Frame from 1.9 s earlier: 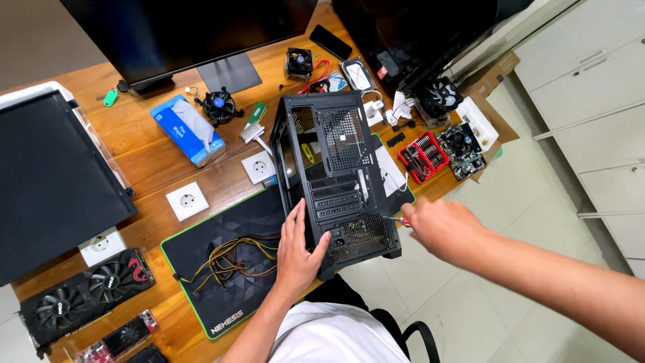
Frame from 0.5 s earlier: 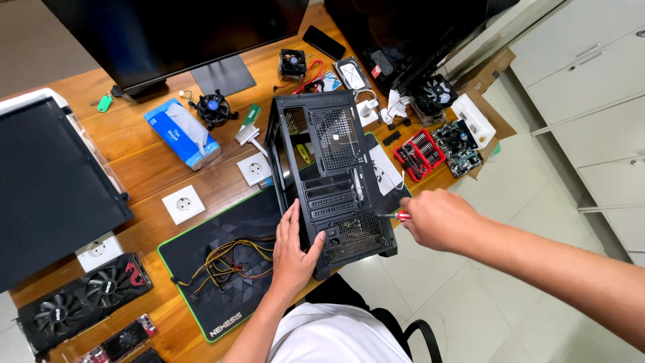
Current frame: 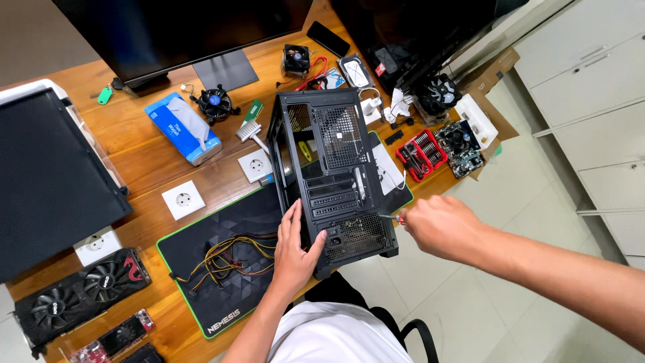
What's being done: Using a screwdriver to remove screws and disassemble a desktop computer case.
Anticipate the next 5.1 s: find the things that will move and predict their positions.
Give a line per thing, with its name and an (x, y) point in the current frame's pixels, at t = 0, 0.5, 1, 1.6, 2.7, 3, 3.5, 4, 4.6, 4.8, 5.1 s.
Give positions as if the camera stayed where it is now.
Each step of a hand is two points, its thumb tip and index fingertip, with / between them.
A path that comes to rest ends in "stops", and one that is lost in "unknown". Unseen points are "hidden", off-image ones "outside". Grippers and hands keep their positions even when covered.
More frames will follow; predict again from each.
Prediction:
screwdriver with red, white and black handle: (402, 218) (408, 213) (373, 222) (365, 222) (348, 221) (343, 221) (343, 224) (341, 222) (347, 217) hidden hidden
right hand: (408, 225)/(424, 229) (410, 222)/(413, 217) (380, 232)/(373, 217) (371, 231)/(364, 218) (357, 227)/(371, 234) (368, 230)/(357, 226) (346, 222)/(363, 220) (368, 230)/(358, 222) (361, 231)/(351, 218) (355, 235)/(352, 227) (347, 225)/(364, 213)

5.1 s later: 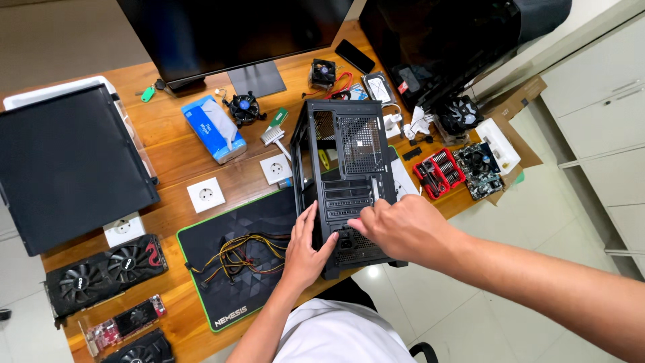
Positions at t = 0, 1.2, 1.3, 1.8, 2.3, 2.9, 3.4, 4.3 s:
screwdriver with red, white and black handle: hidden (369, 229) (369, 228) (360, 226) (351, 227) (359, 224) (357, 226) (365, 224)
right hand: (361, 226)/(379, 217) (380, 235)/(386, 233) (376, 235)/(384, 230) (381, 231)/(384, 229) (377, 234)/(368, 229) (365, 233)/(371, 231) (372, 234)/(374, 230) (368, 233)/(379, 230)

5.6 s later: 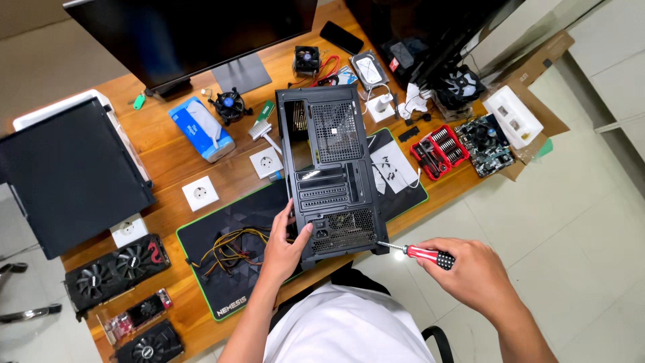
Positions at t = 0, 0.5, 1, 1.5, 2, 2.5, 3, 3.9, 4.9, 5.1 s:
screwdriver with red, white and black handle: (419, 253) (412, 245) (402, 243) (399, 238) (396, 236) (402, 236) (399, 239) stops
left hand: (309, 225)/(292, 199) (309, 225)/(293, 201) (369, 241)/(378, 231) (391, 246)/(397, 232) (393, 246)/(395, 232) (397, 246)/(398, 232) (396, 247)/(397, 236) (397, 251)/(399, 236) (395, 247)/(398, 231) (397, 253)/(394, 236)
right hand: (422, 258)/(418, 251) (430, 263)/(414, 251) (422, 258)/(395, 240) (383, 252)/(419, 235) (418, 242)/(404, 248) (398, 261)/(402, 232) (388, 248)/(411, 238) (413, 256)/(399, 244) (386, 249)/(409, 240) (390, 256)/(415, 242)

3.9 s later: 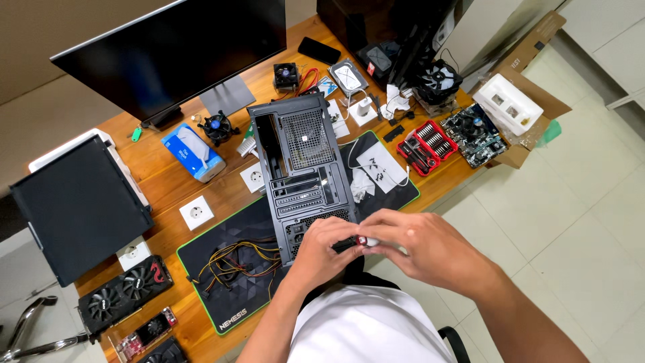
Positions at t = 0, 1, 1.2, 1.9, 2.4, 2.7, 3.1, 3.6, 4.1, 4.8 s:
left hand: (367, 248)/(367, 233) (367, 245)/(368, 229) (370, 251)/(366, 235) (365, 239)/(367, 233) (362, 239)/(370, 233) (370, 242)/(368, 229) (366, 241)/(368, 231) (365, 244)/(371, 238) (332, 233)/(330, 213) (284, 231)/(279, 205)
right hand: (373, 251)/(359, 241) (354, 247)/(375, 236) (355, 253)/(378, 237) (362, 245)/(387, 236) (374, 248)/(374, 232) (355, 239)/(388, 233) (375, 250)/(373, 239) (358, 245)/(393, 243) (366, 249)/(392, 248) (369, 249)/(383, 239)

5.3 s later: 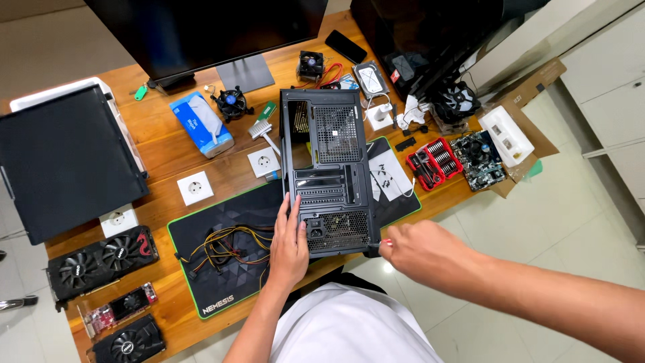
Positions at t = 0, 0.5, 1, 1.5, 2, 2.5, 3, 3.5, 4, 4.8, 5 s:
screwdriver with red, white and black handle: (386, 244) (381, 248) (385, 248) (388, 248) (388, 249) (390, 243) (340, 251) (339, 251) (331, 251) (318, 252) (318, 253)
left hand: (301, 223)/(300, 196) (301, 223)/(300, 197) (301, 224)/(303, 197) (300, 223)/(304, 197) (300, 224)/(304, 198) (299, 223)/(303, 200) (297, 250)/(299, 242) (301, 255)/(303, 250) (303, 254)/(304, 252) (306, 255)/(303, 252) (305, 254)/(305, 245)
right hand: (406, 252)/(400, 248) (405, 250)/(398, 251) (407, 244)/(400, 240) (395, 256)/(417, 258) (411, 252)/(410, 259) (393, 252)/(414, 255) (341, 261)/(356, 252) (344, 260)/(356, 252) (339, 254)/(348, 251) (332, 262)/(330, 262) (319, 267)/(335, 270)

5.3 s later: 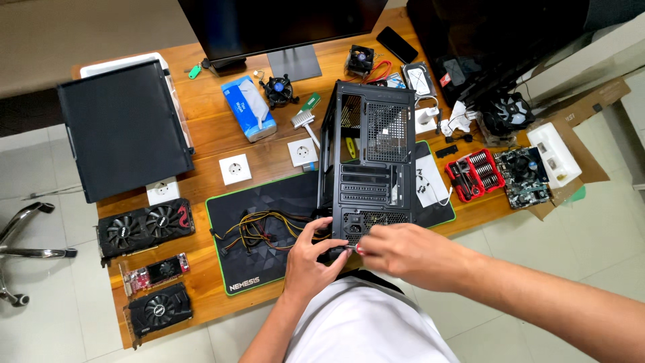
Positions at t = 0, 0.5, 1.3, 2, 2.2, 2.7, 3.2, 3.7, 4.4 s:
screwdriver with red, white and black handle: (360, 249) (366, 247) (364, 251) (359, 241) (353, 243) (360, 241) (347, 247) stops
right hand: (380, 260)/(372, 259) (374, 259)/(367, 251) (372, 264)/(379, 266) (349, 252)/(370, 236) (401, 255)/(369, 250) (347, 253)/(390, 248) (358, 268)/(361, 263) (352, 268)/(363, 252) (356, 268)/(361, 270)

